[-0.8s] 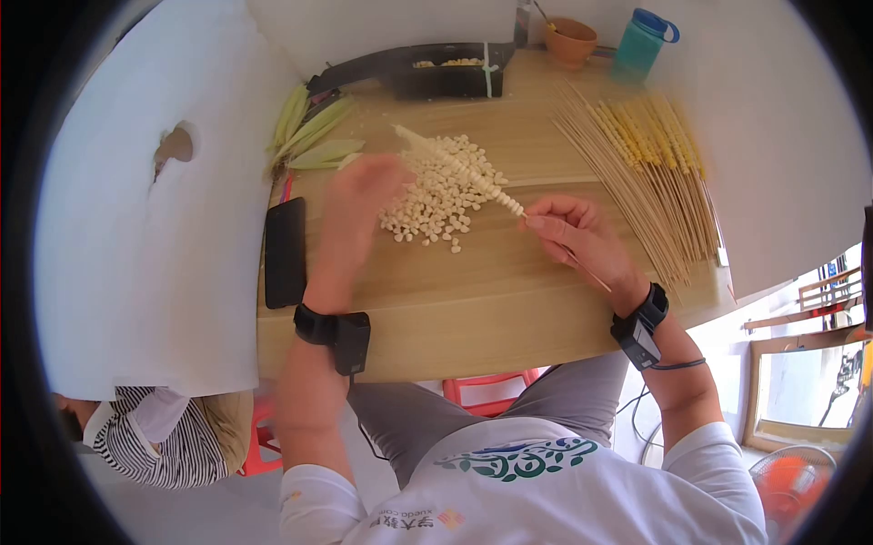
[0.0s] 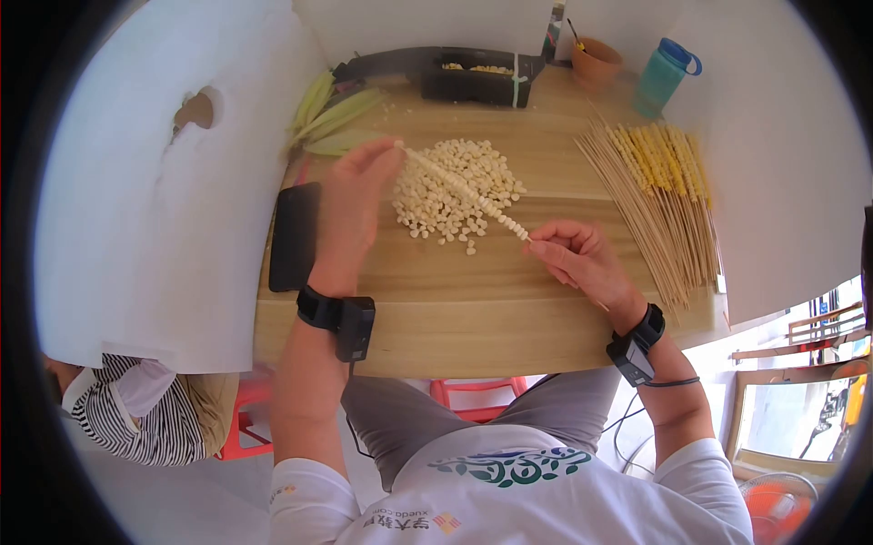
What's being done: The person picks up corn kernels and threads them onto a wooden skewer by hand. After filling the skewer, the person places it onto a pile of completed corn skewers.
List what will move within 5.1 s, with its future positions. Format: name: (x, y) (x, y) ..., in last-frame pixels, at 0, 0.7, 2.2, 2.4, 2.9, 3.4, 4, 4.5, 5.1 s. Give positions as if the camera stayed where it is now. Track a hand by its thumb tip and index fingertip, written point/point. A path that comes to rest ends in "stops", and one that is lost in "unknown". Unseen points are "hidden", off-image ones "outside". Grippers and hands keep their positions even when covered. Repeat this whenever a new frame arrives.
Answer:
wooden skewer threaded with pale corn kernels: (483, 203) (479, 207) (471, 216) (470, 217) (474, 211) (489, 199) (485, 204) stops
left hand: (395, 153)/(395, 140) (394, 153)/(393, 141) (396, 169)/(391, 159) (396, 169)/(390, 160) (392, 165)/(391, 153) (382, 144)/(391, 137) (383, 145)/(391, 142) (385, 147)/(392, 146) (390, 151)/(396, 148)
right hand: (537, 246)/(528, 248) (529, 253)/(523, 255) (522, 262)/(522, 259) (522, 262)/(522, 259) (524, 258)/(523, 259) (545, 241)/(533, 245) (541, 248)/(531, 251) stops

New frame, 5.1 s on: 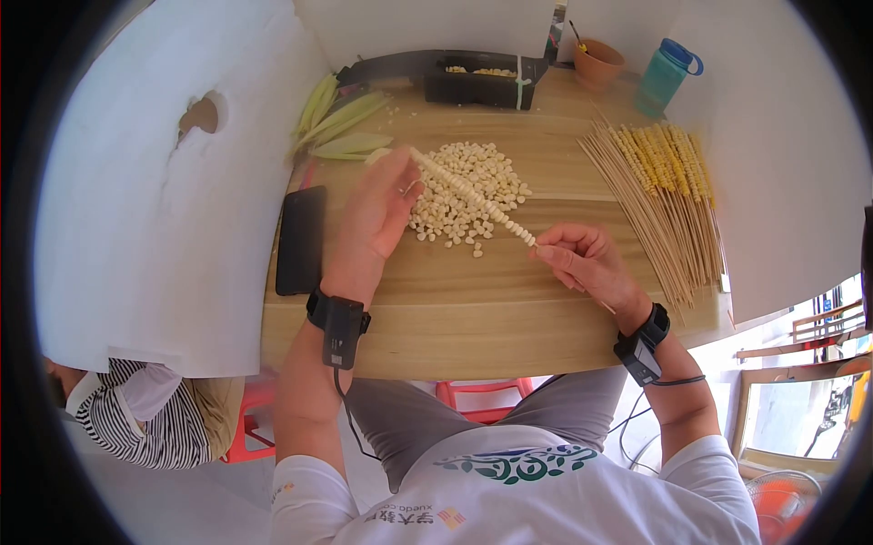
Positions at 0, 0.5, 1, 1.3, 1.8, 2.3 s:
wooden skewer threaded with pale corn kernels: (490, 208) (492, 203) (495, 202) (513, 180) (523, 176) (543, 182)
left hand: (397, 155)/(403, 151) (387, 147)/(397, 146) (393, 151)/(402, 145) (378, 145)/(388, 150) (379, 144)/(385, 162) (381, 144)/(388, 160)
right hand: (544, 251)/(535, 254) (549, 245)/(535, 252) (551, 240)/(538, 250) (564, 223)/(545, 237) (568, 220)/(550, 232) (572, 224)/(559, 231)

